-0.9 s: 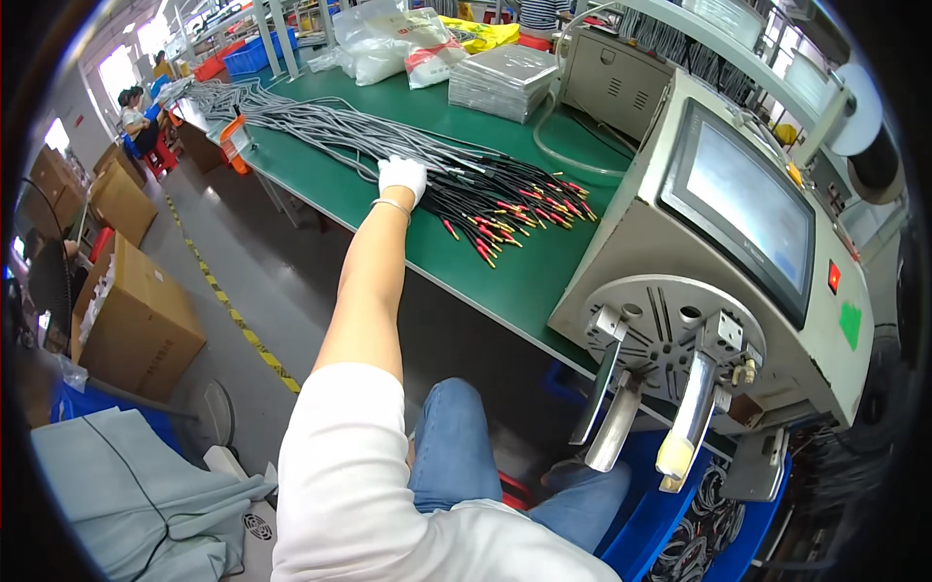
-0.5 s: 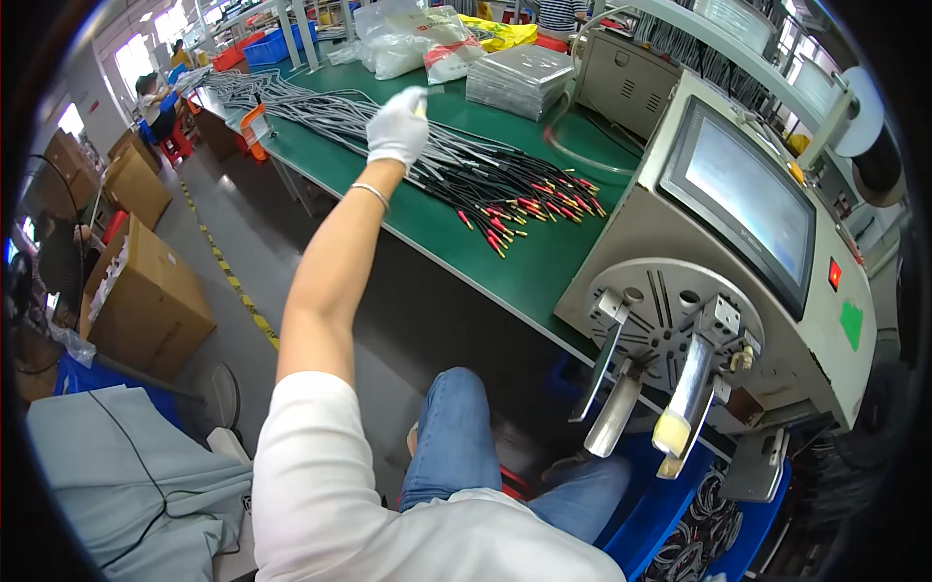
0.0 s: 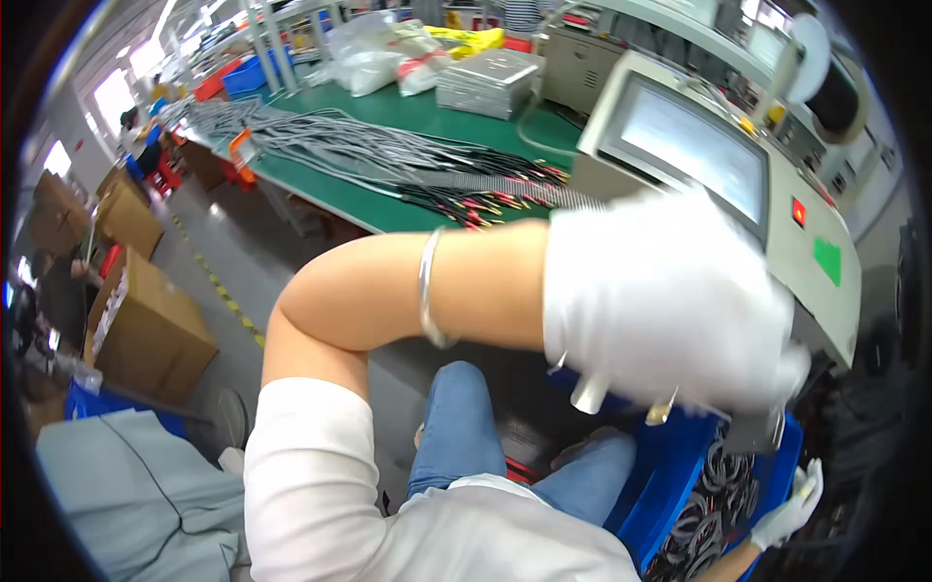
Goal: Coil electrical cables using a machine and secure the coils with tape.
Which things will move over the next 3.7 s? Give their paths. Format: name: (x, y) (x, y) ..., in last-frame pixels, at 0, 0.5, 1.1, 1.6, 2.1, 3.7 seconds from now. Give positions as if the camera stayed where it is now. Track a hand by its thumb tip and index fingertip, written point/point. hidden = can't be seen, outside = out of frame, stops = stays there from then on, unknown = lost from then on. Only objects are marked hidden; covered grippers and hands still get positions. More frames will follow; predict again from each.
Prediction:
gray braided cable with black split ends and plugs: (451, 180) (497, 219) (494, 255) (621, 263) (521, 279) (602, 305)
left hand: (711, 354)/(727, 343) (651, 359)/(666, 363) (679, 291)/(696, 285) (598, 267)/(587, 258) (476, 283)/(467, 281) (468, 303)/(463, 296)
right hand: (817, 477)/(818, 462) (839, 453)/(842, 428) (718, 360)/(727, 351) (692, 322)/(703, 319) (701, 328)/(710, 322) (750, 418)/(747, 411)

